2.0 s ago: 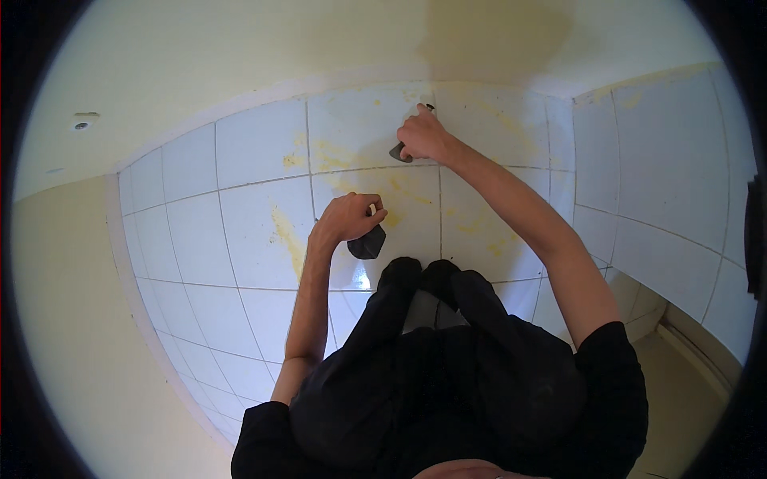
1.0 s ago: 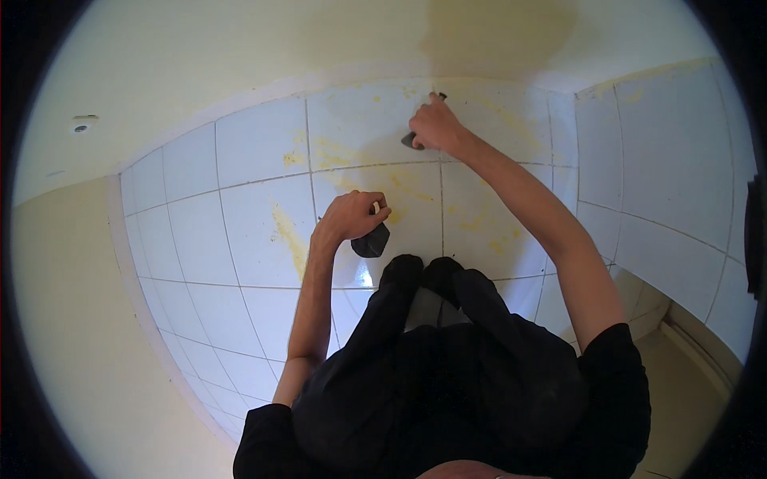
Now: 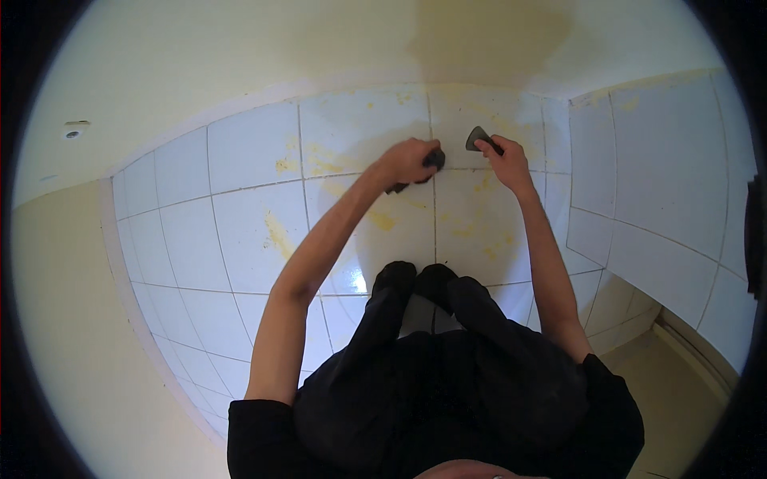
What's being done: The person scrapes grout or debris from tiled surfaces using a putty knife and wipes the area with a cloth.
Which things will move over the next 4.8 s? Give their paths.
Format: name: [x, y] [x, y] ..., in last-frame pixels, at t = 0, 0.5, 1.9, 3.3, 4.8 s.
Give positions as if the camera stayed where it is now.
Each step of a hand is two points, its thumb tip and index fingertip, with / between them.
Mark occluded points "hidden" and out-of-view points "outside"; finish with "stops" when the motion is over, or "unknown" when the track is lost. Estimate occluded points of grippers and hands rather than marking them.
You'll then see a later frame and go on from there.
putty knife with black handle: [485, 141] [484, 133] [497, 136] [496, 164] [431, 126]
dark gray cloth: [425, 163] [428, 171] [381, 108] [434, 136] [441, 227]
left hand: [428, 167]/[430, 151] [425, 176]/[430, 158] [383, 122]/[386, 103] [440, 127]/[439, 120] [445, 215]/[451, 210]
right hand: [478, 142]/[488, 152] [479, 134]/[488, 145] [495, 144]/[497, 137] [510, 175]/[499, 167] [441, 143]/[432, 120]

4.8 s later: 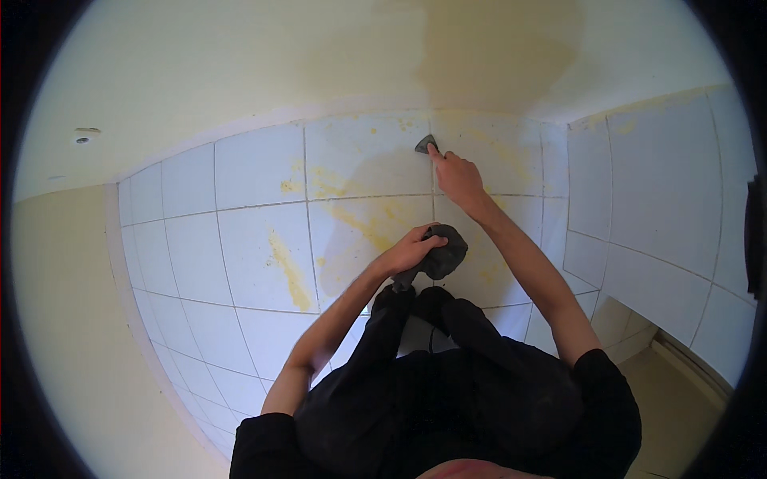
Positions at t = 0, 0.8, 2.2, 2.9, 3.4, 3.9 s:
putty knife with black handle: [433, 152] [429, 146] [419, 144] [419, 145] [422, 139] [424, 135]
dark gray cloth: [440, 251] [422, 239] [413, 237] stops
left hand: [445, 240]/[451, 235] [424, 223]/[431, 221] [414, 222]/[419, 221] stops
right hand: [442, 169]/[434, 147] [435, 161]/[433, 144] [424, 154]/[424, 145] [423, 154]/[423, 145] [429, 148]/[425, 135] [431, 146]/[424, 132]

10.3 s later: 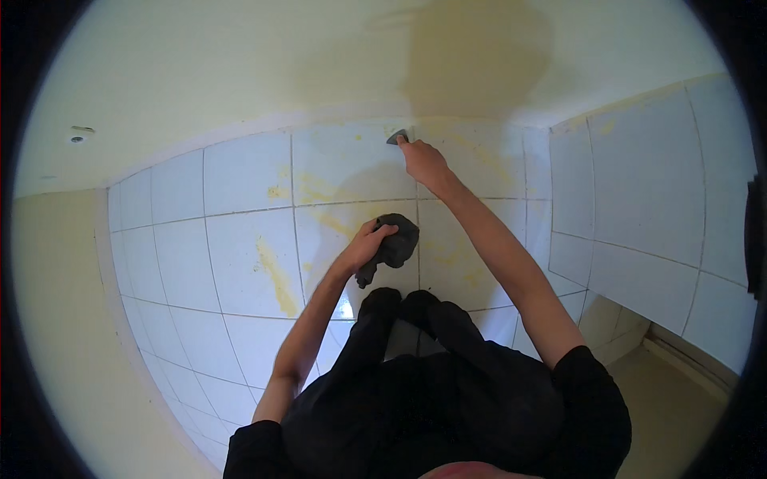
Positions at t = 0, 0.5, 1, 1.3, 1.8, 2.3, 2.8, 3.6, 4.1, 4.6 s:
putty knife with black handle: [403, 143] [404, 142] [406, 144] [405, 146] [405, 149] [403, 151] [401, 152] [399, 147] [400, 147] [407, 161]
right hand: [409, 153]/[405, 143] [410, 150]/[409, 147] [413, 153]/[409, 147] [412, 154]/[407, 148] [413, 158]/[403, 146] [413, 160]/[400, 145] [404, 157]/[401, 153] [410, 158]/[398, 142] [410, 159]/[400, 142] [415, 173]/[410, 161]

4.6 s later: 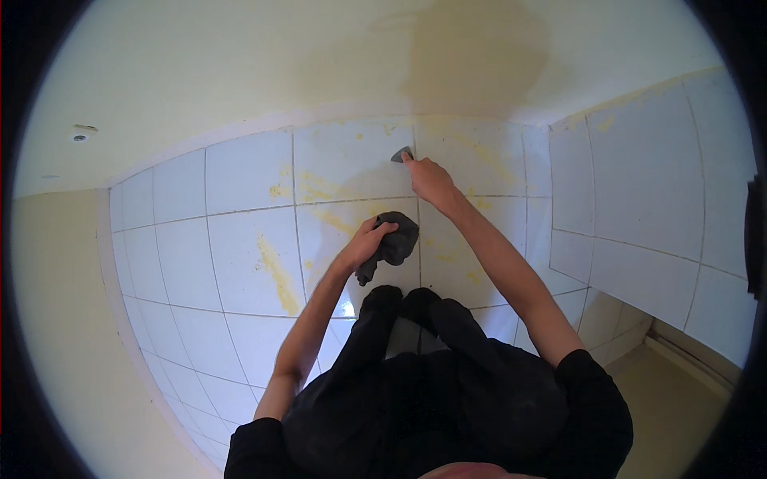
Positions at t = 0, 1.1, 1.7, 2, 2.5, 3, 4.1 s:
right hand: [416, 171]/[411, 159] [423, 162]/[411, 146] [422, 167]/[415, 153] [421, 167]/[413, 150] [412, 170]/[403, 151] [407, 169]/[397, 153] [413, 162]/[400, 140]

